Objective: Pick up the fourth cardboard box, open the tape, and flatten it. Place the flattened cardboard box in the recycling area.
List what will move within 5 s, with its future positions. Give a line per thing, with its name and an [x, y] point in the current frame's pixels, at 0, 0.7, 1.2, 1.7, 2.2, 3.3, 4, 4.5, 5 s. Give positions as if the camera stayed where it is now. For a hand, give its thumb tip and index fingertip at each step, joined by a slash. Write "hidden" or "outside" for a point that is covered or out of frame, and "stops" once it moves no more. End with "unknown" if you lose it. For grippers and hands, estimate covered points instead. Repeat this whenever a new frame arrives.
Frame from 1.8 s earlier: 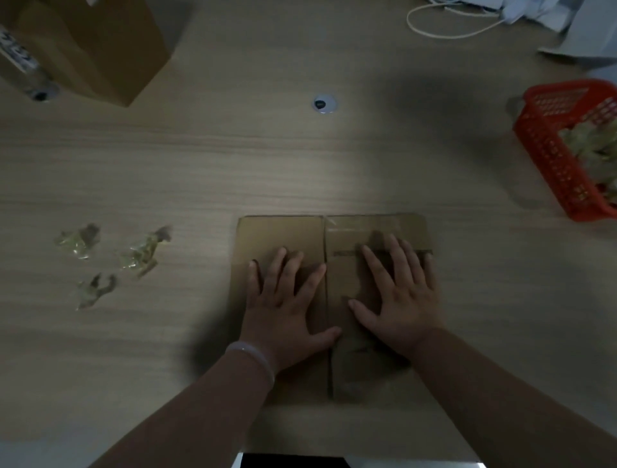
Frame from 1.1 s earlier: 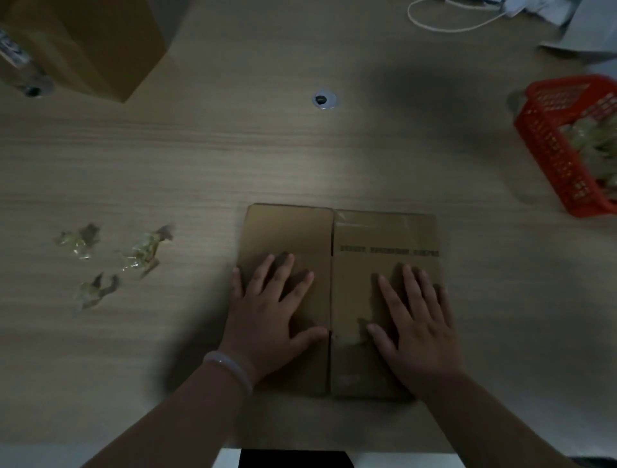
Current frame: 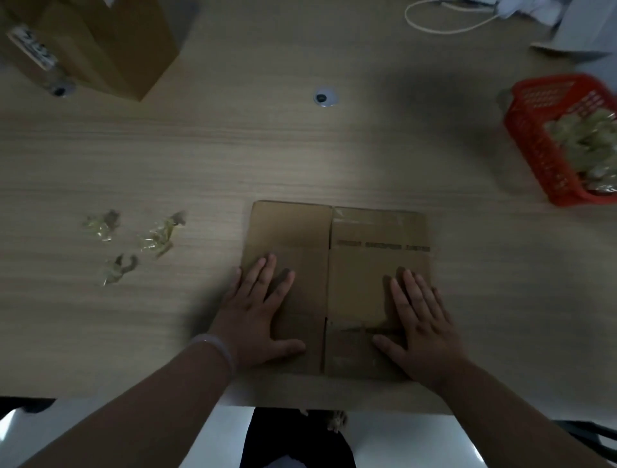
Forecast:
flattened cardboard box: [330, 287] [333, 299] [386, 342] outside hidden outside outside outside outside
left hand: [303, 340]/[289, 266] [270, 335]/[226, 307] [304, 345]/[283, 326] outside/[563, 433] unknown
right hand: [377, 332]/[396, 281] [408, 340]/[428, 334] [480, 424]/[514, 420] outside unknown

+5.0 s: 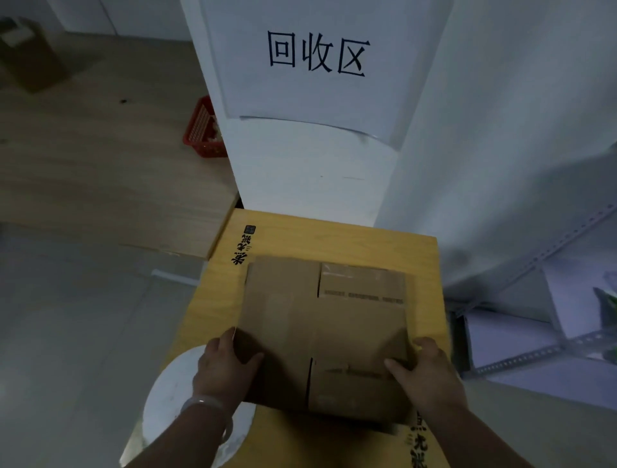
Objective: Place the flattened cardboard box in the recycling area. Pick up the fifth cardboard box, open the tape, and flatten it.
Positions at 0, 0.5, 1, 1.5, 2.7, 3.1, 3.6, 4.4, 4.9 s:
flattened cardboard box: [320, 336] [306, 318] [306, 318] hidden hidden hidden hidden hidden hidden
open brown cardboard box with white label strip: [34, 60] [34, 60] [34, 60] [34, 60] [34, 60] [34, 60] [34, 60] [41, 64] [42, 80]
left hand: [262, 351]/[234, 328] [190, 354]/[171, 316] outside outside outside outside outside outside/[9, 64] outside
right hand: [386, 357]/[414, 342] [237, 346]/[241, 280] outside outside outside outside outside [43, 69]/[55, 53] [31, 85]/[23, 69]

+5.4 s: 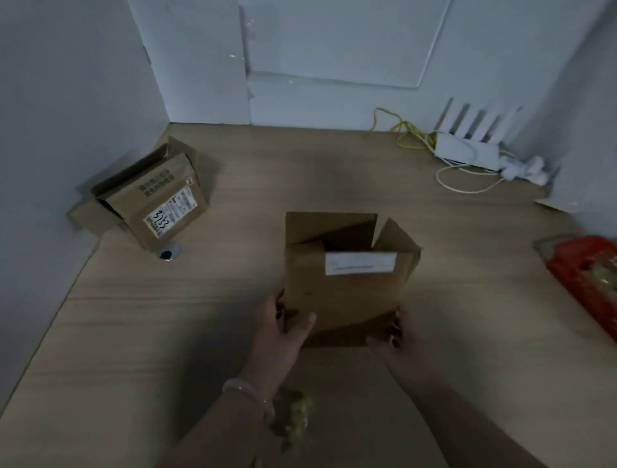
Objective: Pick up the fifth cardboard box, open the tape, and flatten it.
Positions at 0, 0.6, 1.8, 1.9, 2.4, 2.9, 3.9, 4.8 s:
open brown cardboard box with white label strip: [345, 288] [489, 397] [457, 431] [455, 431] [468, 432] [469, 432] [471, 430] [458, 427]
left hand: [315, 313]/[292, 290] [482, 436]/[437, 367] [456, 453]/[417, 399] outside/[414, 401] outside outside [410, 409]/[395, 380] [504, 444]/[467, 386]
right hand: [362, 335]/[386, 296] [568, 424]/[570, 373] [495, 464]/[491, 396] [494, 461]/[491, 394] outside/[462, 419] outside/[462, 419] outside/[462, 426] [511, 420]/[510, 381]

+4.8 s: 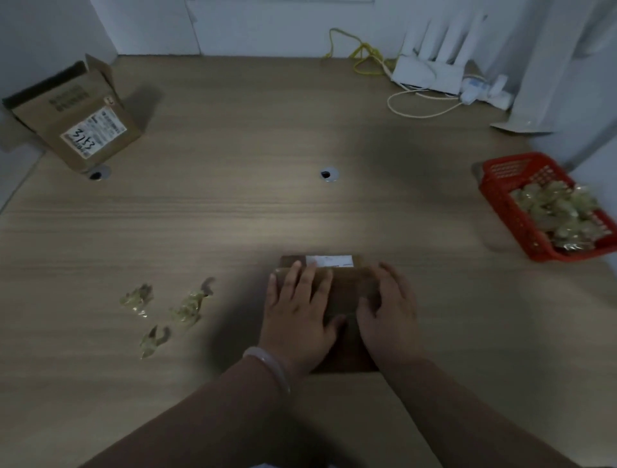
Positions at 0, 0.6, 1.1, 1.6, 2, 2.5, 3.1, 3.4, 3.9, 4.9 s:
open brown cardboard box with white label strip: [328, 314] [345, 318] stops
strip of clear packing tape: hidden [379, 291] [387, 282] [386, 287] [387, 292] [384, 305] [383, 307] [382, 306] [387, 309] [391, 319]
right hand: [362, 300]/[369, 268] [380, 270]/[379, 272] [395, 274]/[396, 279] [391, 281]/[396, 261] [392, 287]/[389, 282] [395, 298]/[395, 297] [384, 300]/[391, 296] [391, 307]/[388, 307] [391, 321]/[396, 325] [392, 349]/[401, 360]

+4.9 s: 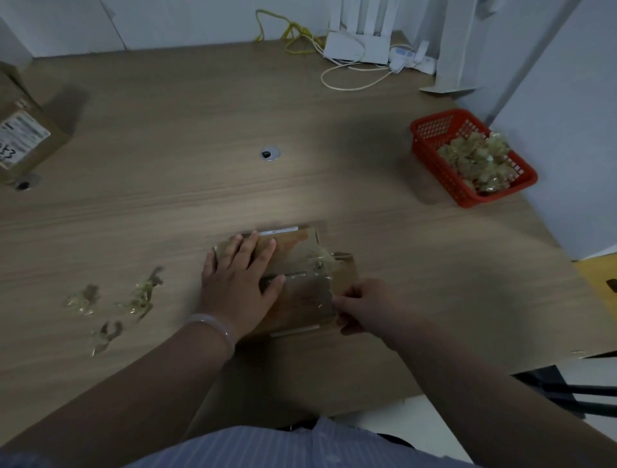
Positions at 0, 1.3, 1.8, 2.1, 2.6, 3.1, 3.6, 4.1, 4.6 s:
strip of clear packing tape: [326, 273] [325, 273] [322, 270] [319, 263] [319, 270] [318, 269] [314, 268] [317, 266] [291, 265]
left hand: [280, 275]/[270, 240] [281, 274]/[271, 239] [280, 274]/[271, 240] [280, 275]/[271, 243] [280, 275]/[270, 242] [279, 275]/[270, 243] [281, 276]/[273, 247] [281, 278]/[277, 254] [300, 273]/[294, 257]
right hand: [329, 299]/[337, 307] [334, 290]/[337, 279] [328, 290]/[327, 285] [326, 265]/[327, 263] [334, 265]/[326, 267] [324, 263]/[325, 264] [315, 257]/[310, 251] [322, 260]/[325, 246] [301, 263]/[288, 264]

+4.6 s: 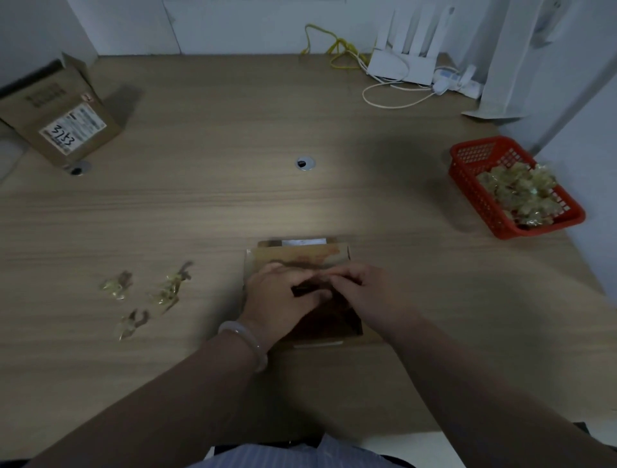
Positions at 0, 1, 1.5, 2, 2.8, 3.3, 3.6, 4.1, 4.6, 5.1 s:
strip of clear packing tape: [321, 278] [333, 287] [299, 280] [309, 288] [273, 289] [269, 290] [231, 285] [244, 291] [242, 291] [244, 282]
left hand: [330, 288]/[324, 270] [336, 290]/[328, 282] [288, 278]/[291, 274] [307, 287]/[307, 273] [270, 300]/[273, 290] [269, 291]/[265, 287] [218, 291]/[219, 289] [248, 295]/[247, 271] [232, 288]/[236, 289] [241, 330]/[218, 326]
right hand: [331, 277]/[319, 276] [341, 302]/[331, 293] [330, 307]/[333, 269] [326, 309]/[327, 261] [315, 311]/[321, 260] [287, 322]/[294, 260] [289, 321]/[295, 262] [291, 321]/[296, 264] [291, 321]/[295, 263] [284, 317]/[294, 261]

